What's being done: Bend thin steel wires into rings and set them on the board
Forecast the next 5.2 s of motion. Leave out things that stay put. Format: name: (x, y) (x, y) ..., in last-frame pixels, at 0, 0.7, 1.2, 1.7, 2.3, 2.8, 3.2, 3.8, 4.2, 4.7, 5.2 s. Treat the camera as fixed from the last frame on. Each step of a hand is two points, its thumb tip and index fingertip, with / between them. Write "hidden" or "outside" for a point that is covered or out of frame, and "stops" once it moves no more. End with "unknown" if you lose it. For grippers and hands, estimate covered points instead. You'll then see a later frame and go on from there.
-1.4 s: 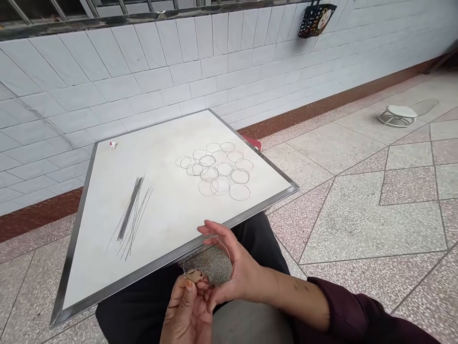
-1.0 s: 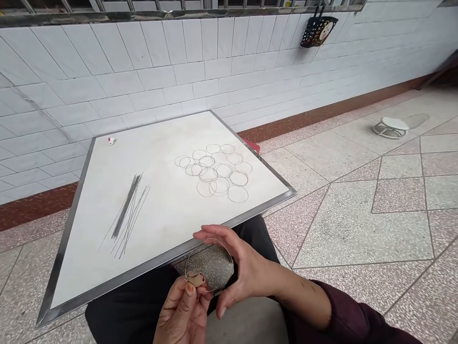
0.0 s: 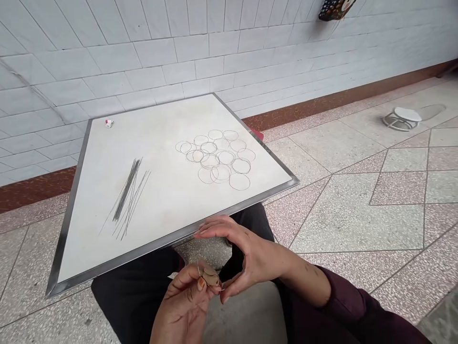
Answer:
thin steel wire ring: (220, 265) (220, 260) (221, 261) (220, 257) (218, 253) (226, 271) (226, 279) (227, 282) (228, 289) (228, 289) (226, 293)
left hand: (206, 277)/(208, 283) (205, 268)/(207, 273) (208, 271)/(208, 273) (205, 267)/(208, 265) (203, 265)/(209, 257) (212, 274)/(220, 288) (211, 275)/(216, 290) (210, 279)/(216, 287) (211, 282)/(213, 289) (213, 280)/(216, 285) (209, 279)/(214, 285)
right hand: (221, 308)/(197, 238) (220, 296)/(199, 234) (221, 302)/(199, 237) (220, 295)/(202, 232) (222, 301)/(203, 231) (211, 272)/(204, 268) (212, 270)/(213, 269) (216, 271)/(215, 269) (218, 276)/(217, 274) (216, 272)/(214, 272) (215, 274)/(210, 274)

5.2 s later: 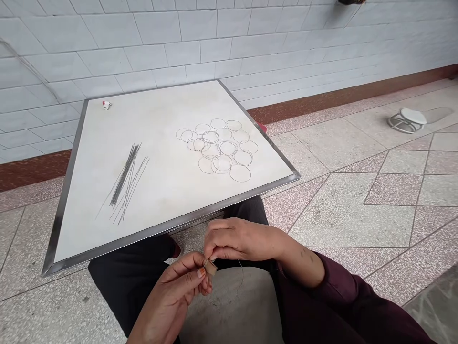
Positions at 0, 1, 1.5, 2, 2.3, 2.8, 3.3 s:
thin steel wire ring: (223, 280) (226, 278) (224, 277) (223, 275) (222, 275) (221, 268) (222, 264)
right hand: (213, 261)/(207, 261) (212, 266)/(205, 264) (214, 274)/(209, 264) (217, 273)/(208, 264) (214, 265)/(208, 267) (210, 264)/(204, 262) (210, 259)/(203, 258)

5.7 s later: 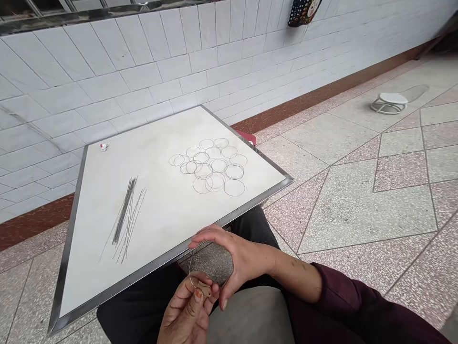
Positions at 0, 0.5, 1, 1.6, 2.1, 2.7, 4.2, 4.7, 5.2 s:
thin steel wire ring: (210, 269) (201, 266) (195, 263) (190, 261) (184, 267) (182, 281) (207, 287) (195, 259) (194, 256)
left hand: (202, 289)/(203, 284) (190, 287)/(188, 280) (186, 281)/(184, 278) (176, 273)/(182, 265) (155, 270)/(171, 247) (150, 272)/(171, 244) (175, 262)/(198, 255) (179, 267)/(185, 261) (184, 270)/(184, 269)
right hand: (223, 319)/(192, 245) (223, 304)/(200, 232) (208, 266)/(196, 234) (202, 251)/(196, 237) (200, 257)/(193, 243) (202, 291)/(188, 255) (192, 291)/(189, 289) (203, 250)/(202, 251) (206, 244)/(205, 243)

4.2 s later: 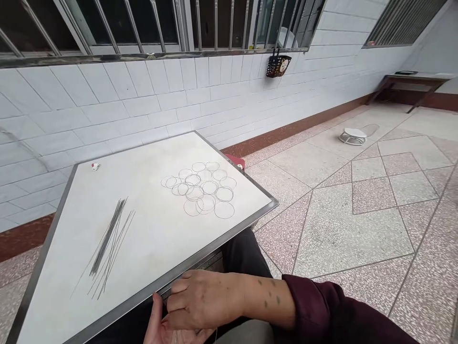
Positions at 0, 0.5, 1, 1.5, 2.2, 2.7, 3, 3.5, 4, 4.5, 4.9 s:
thin steel wire ring: (197, 323) (185, 290) (184, 285) (183, 287) (185, 282) (190, 281) (191, 281) (191, 277) (189, 277) (190, 278) (196, 298)
left hand: (163, 293)/(188, 285) (168, 299)/(174, 292) (173, 303)/(172, 302) (176, 301)/(173, 305) (174, 300)/(171, 300) (174, 300)/(178, 288) (179, 298)/(181, 287) (185, 297)/(179, 281) (183, 298)/(179, 283) (180, 303)/(177, 275) (181, 291)/(178, 275)
right hand: (180, 329)/(177, 326) (194, 279)/(193, 279) (197, 272)/(196, 271) (197, 278)/(194, 282) (199, 274)/(197, 275) (201, 266)/(201, 265) (201, 263)/(201, 261) (200, 258)/(200, 258) (199, 258)/(200, 258) (199, 260)/(200, 260) (191, 294)/(193, 293)

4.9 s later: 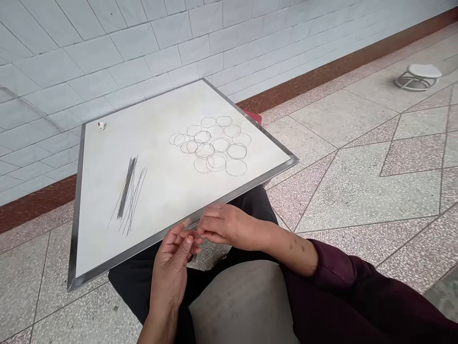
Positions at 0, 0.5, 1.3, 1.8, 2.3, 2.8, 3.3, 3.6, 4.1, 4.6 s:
thin steel wire ring: (205, 240) (209, 242) (212, 244) (212, 242) (212, 244) (212, 242) (196, 230) (193, 230) (190, 229) (194, 223)
left hand: (191, 234)/(188, 222) (198, 239)/(195, 230) (202, 241)/(200, 227) (199, 240)/(198, 227) (201, 240)/(200, 225) (200, 247)/(200, 229) (185, 244)/(175, 224) (183, 243)/(174, 224) (177, 242)/(168, 225) (181, 234)/(174, 219)
right hand: (200, 237)/(202, 236) (201, 241)/(200, 238) (204, 239)/(205, 242) (203, 247)/(199, 239) (201, 246)/(204, 241) (202, 244)/(199, 238) (204, 220)/(200, 220) (204, 220)/(197, 216) (203, 226)/(194, 212) (198, 244)/(199, 199)

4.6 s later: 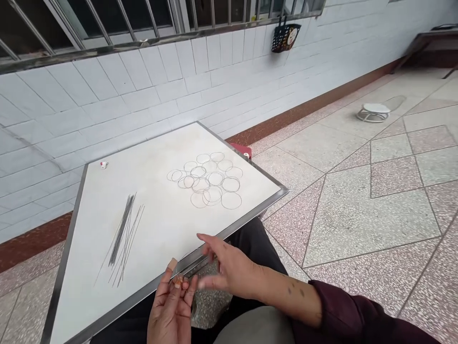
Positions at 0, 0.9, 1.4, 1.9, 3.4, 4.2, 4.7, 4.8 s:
thin steel wire ring: (193, 266) (209, 228) (230, 195) (229, 197) (200, 192) (205, 196) (204, 191) (203, 191)
left hand: (179, 279)/(173, 262) (197, 240)/(195, 231) (175, 240)/(174, 239) unknown
right hand: (197, 292)/(197, 237) (216, 242)/(210, 211) (221, 209)/(221, 186) (224, 195)/(221, 190) (200, 186)/(200, 188) (202, 187)/(200, 192) (201, 184)/(198, 187) (201, 184)/(197, 187)

